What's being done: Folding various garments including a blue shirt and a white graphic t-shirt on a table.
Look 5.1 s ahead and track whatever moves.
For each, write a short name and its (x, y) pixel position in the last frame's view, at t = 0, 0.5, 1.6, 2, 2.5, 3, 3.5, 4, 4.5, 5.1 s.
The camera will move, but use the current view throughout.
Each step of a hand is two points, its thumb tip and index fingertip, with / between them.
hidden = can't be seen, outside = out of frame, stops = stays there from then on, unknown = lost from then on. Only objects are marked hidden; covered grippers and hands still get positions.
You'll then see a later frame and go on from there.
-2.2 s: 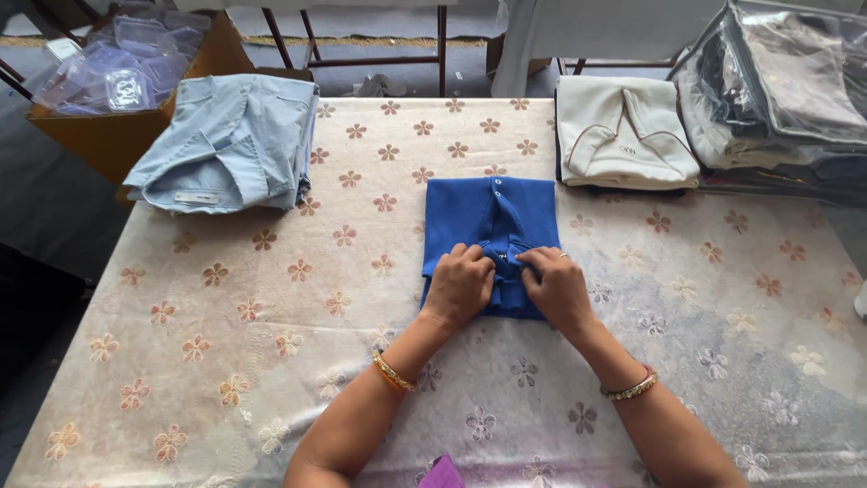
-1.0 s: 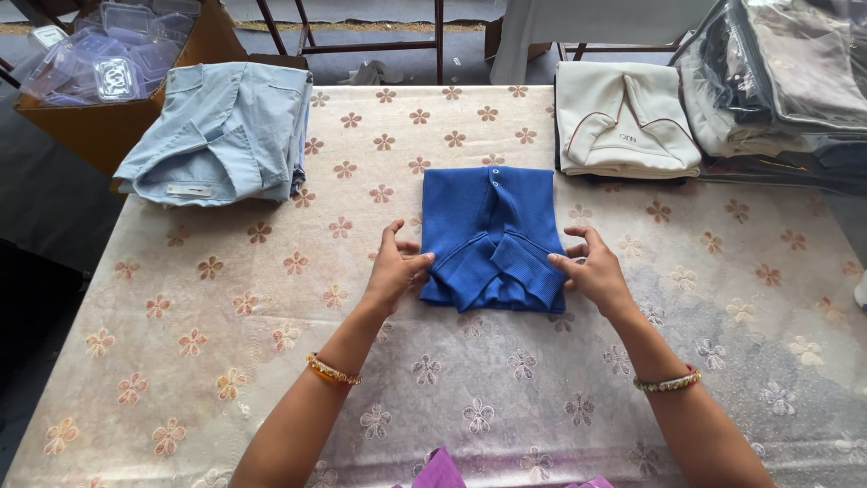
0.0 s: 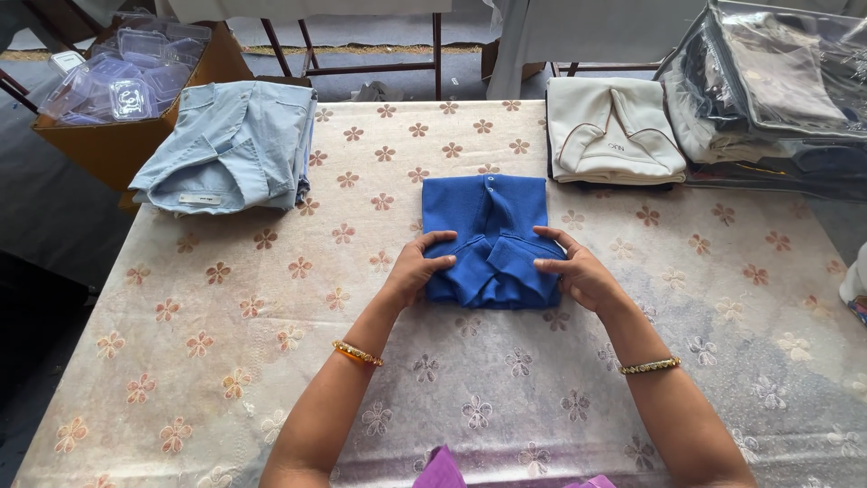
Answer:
blue collared shirt: (488, 241) (499, 247) (614, 123) (616, 116) (624, 117) (622, 121) (609, 123) stops
white bear graphic t-shirt: (855, 282) (855, 282) (855, 282) (855, 282) (855, 282) (855, 282) (855, 282) outside (502, 284) (499, 297)
left hand: (452, 254)/(453, 231) (461, 269)/(459, 216) (578, 150)/(570, 119) (592, 177)/(609, 156) (619, 137)/(613, 120) (653, 115)/(644, 84) (598, 217)/(609, 186) (463, 293)/(475, 270) (398, 249)/(416, 221) (443, 222)/(452, 228)
right hand: (536, 261)/(533, 229) (553, 278)/(543, 223) (672, 143)/(677, 117) (649, 178)/(640, 151) (643, 171)/(649, 140) (633, 169)/(632, 151) (665, 162)/(660, 154) outside (448, 382)/(444, 354) (552, 274)/(549, 255)

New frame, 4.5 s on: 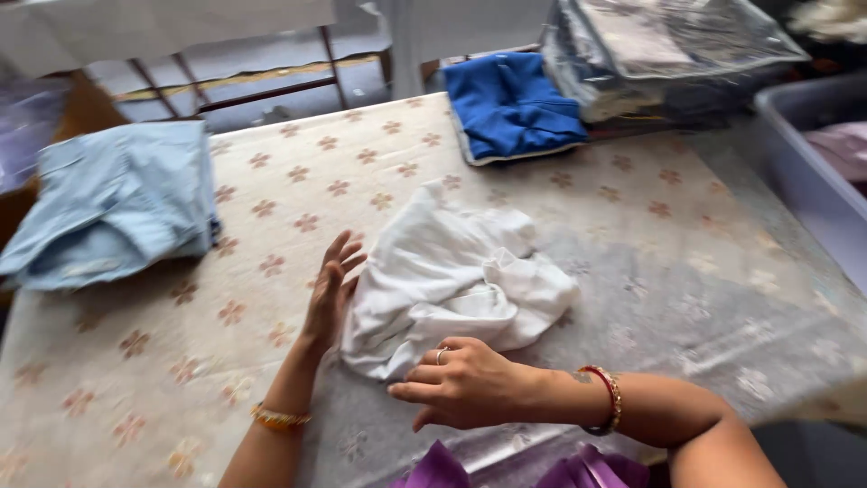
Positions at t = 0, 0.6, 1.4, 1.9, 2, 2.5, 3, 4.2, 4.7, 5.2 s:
white bear graphic t-shirt: (454, 282) (454, 294) (427, 295) (401, 240) (402, 243) (415, 247) (419, 261) (478, 87) (432, 244) (410, 258)
left hand: (339, 267)/(355, 234) (382, 229)/(393, 234) (421, 225)/(416, 221) (253, 195)/(255, 190) (262, 210)/(264, 201) (335, 296)/(343, 268) (401, 274)/(353, 194) outside (192, 118)/(199, 99) (341, 415)/(367, 364)
right hand: (417, 395)/(408, 367) (502, 261)/(495, 243) (500, 316)/(490, 281) (566, 207)/(559, 204) (556, 223)/(544, 217) (424, 254)/(427, 229) (433, 214)/(435, 203) outside (406, 431)/(366, 428) (504, 334)/(474, 315)

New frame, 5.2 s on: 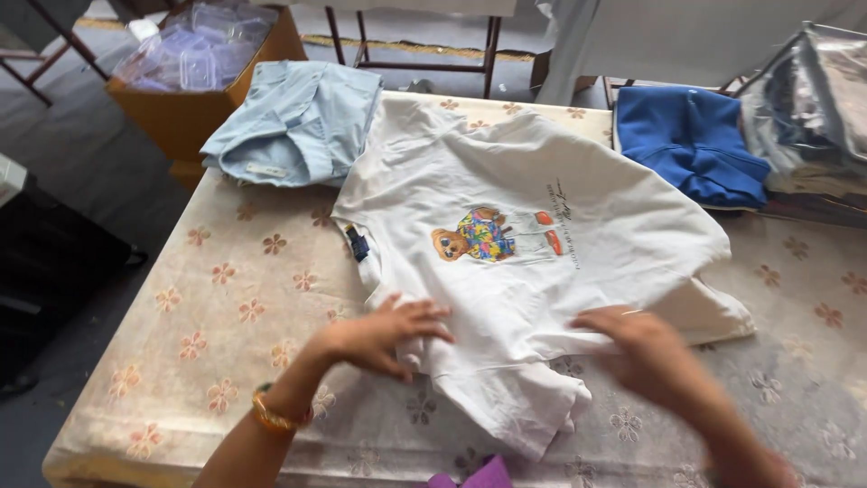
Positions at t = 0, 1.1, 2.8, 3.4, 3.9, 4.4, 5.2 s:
white bear graphic t-shirt: (522, 251) (513, 271) (511, 229) (564, 239) (552, 245) (534, 261) (507, 258)
left hand: (415, 373)/(452, 336) (430, 313)/(429, 268) (310, 200)/(332, 200) (464, 222)/(467, 180) (402, 261)/(402, 256) (331, 241)/(335, 241) (336, 322)/(376, 318)
right hand: (595, 356)/(570, 327) (578, 283)/(579, 243) unknown

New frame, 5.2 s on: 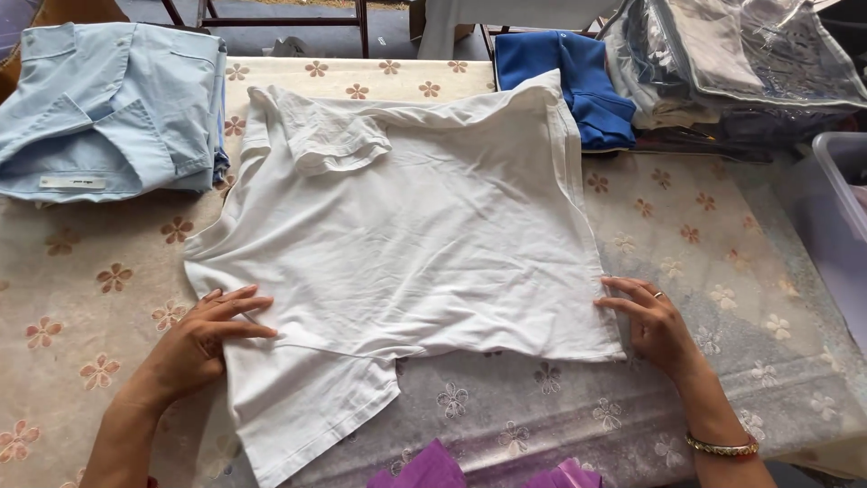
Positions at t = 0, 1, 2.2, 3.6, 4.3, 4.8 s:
white bear graphic t-shirt: (413, 244) (417, 192) (421, 226) (455, 208) (420, 222) (420, 225)
left hand: (231, 351)/(279, 337) (231, 256)/(211, 203) (375, 357)/(386, 301) (245, 312)/(228, 279) (230, 324)/(212, 271) (245, 327)/(231, 266)
right hand: (630, 308)/(600, 303) (595, 241)/(599, 207) (475, 310)/(463, 260) (617, 271)/(627, 254) (625, 263)/(627, 243) (574, 238)/(577, 195)

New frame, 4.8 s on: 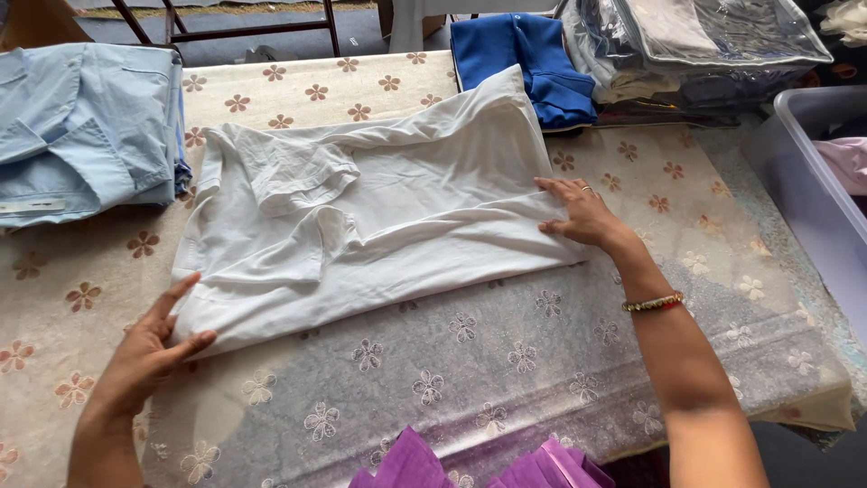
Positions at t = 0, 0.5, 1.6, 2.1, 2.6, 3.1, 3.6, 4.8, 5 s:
white bear graphic t-shirt: (386, 217) (385, 213) (402, 211) (402, 214) (405, 214) (409, 216) (410, 282) (412, 279) (406, 285)
left hand: (215, 332)/(196, 272) (219, 330)/(215, 288) (301, 277)/(312, 266) (322, 307)/(322, 260) (254, 349)/(279, 304) (208, 337)/(254, 306) (248, 448)/(271, 394) (264, 267)/(238, 228) (253, 245)/(249, 238)
right hand: (541, 219)/(541, 177) (569, 233)/(566, 200) (480, 291)/(466, 251) (493, 275)/(484, 229) (552, 286)/(532, 263) (593, 258)/(574, 249) (613, 293)/(579, 277) (501, 195)/(500, 183) (517, 186)/(523, 166)

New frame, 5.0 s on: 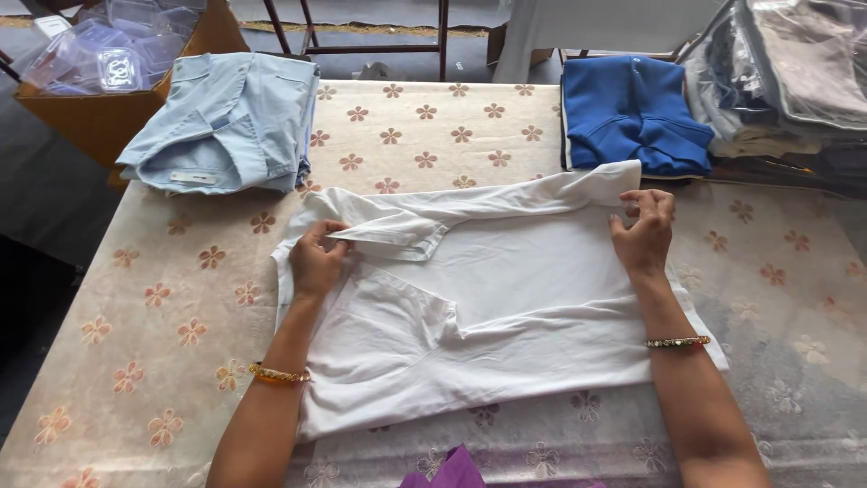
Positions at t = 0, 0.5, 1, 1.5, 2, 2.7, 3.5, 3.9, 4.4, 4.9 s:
white bear graphic t-shirt: (481, 298) (478, 293) (484, 302) (477, 306) (461, 297) (472, 305) (496, 290) (491, 279) (497, 280) (498, 284)
left hand: (349, 238)/(346, 231) (329, 224)/(333, 213) (354, 294)/(362, 293) (592, 293)/(606, 256) (629, 195)/(628, 175) (461, 194)/(465, 174) (298, 229)/(303, 219) (301, 192)/(315, 174) (372, 257)/(379, 244) (392, 281)/(393, 269)
right hand: (610, 217)/(620, 198) (652, 183)/(658, 173) (653, 205)/(663, 200) (643, 183)/(643, 176) (557, 235)/(556, 226) (669, 195)/(674, 188) (644, 206)/(653, 197) (650, 204)/(664, 186) (625, 239)/(608, 231) (646, 228)/(637, 229)

